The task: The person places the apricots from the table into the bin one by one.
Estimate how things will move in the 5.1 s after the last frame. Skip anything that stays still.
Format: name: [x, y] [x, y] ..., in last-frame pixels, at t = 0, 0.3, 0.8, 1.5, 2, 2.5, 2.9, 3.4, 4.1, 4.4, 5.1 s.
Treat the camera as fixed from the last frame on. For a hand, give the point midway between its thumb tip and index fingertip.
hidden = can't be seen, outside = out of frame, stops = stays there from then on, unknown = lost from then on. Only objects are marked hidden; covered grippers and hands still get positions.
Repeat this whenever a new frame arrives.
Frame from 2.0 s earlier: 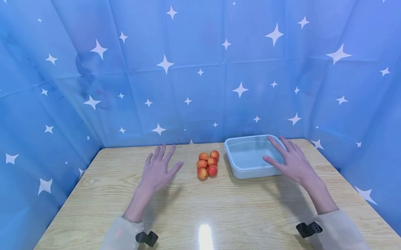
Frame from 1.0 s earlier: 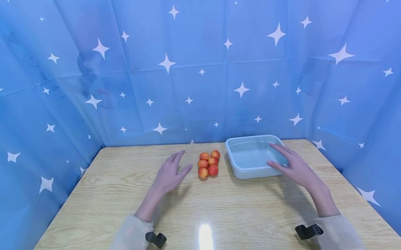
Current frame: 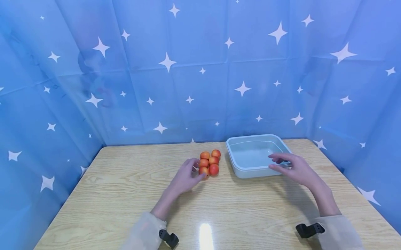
orange-yellow apricot: [204, 172] [204, 172] [204, 172] [204, 170] [206, 166] [211, 159] [219, 155] [230, 155] [239, 161] [240, 165] hidden
left hand: [208, 169] [211, 172] [211, 171] [211, 170] [212, 166] [217, 159] [225, 156] [236, 156] [246, 161] [245, 161] [241, 160]

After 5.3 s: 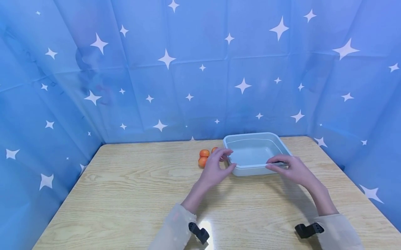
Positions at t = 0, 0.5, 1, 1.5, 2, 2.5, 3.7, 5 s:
red apricot: [214, 167] [214, 167] [214, 167] [214, 167] [213, 167] [213, 169] [215, 167] [224, 155]
left hand: [239, 159] [233, 160] [227, 161] [221, 164] [221, 166] [221, 171] [223, 167] [231, 155]

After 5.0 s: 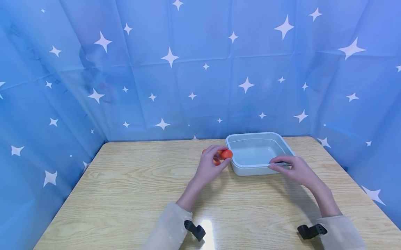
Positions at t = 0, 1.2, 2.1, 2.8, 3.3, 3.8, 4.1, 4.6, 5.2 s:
red apricot: [227, 154] [242, 155] [267, 148] stops
left hand: [234, 155] [249, 156] [246, 156] [238, 157] [231, 157] [223, 159] [219, 160] [214, 163] [211, 163]

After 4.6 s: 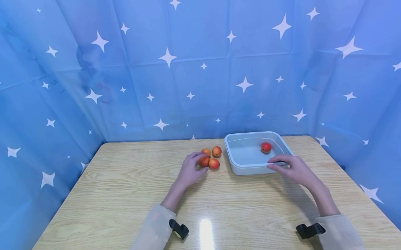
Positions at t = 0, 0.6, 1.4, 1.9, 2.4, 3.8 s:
orange apricot: [204, 161] [201, 164] [203, 160] [207, 157] [212, 155] [236, 151]
left hand: [213, 162] [210, 163] [211, 160] [216, 157] [221, 154] [245, 151]

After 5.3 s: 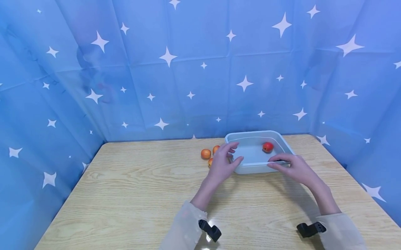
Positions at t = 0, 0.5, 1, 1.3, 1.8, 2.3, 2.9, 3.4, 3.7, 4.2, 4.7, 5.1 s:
red and yellow apricot: [211, 163] [211, 163] [211, 163] [211, 163] [211, 163] [213, 163] [212, 164] [214, 162] [215, 159] [218, 154] [224, 151] [232, 150]
left hand: [247, 151] [241, 152] [234, 155] [228, 156] [222, 159] [222, 163] [220, 165] [223, 162] [224, 159] [227, 154] [233, 151] [242, 150]

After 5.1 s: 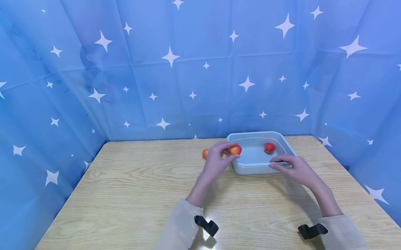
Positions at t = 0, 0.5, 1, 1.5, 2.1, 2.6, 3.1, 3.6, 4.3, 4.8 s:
red and yellow apricot: [236, 150] [245, 153] [274, 154] stops
left hand: [244, 151] [253, 153] [256, 154] [252, 152] [244, 148] [235, 146] [227, 145] [220, 147] [216, 154] [215, 156]

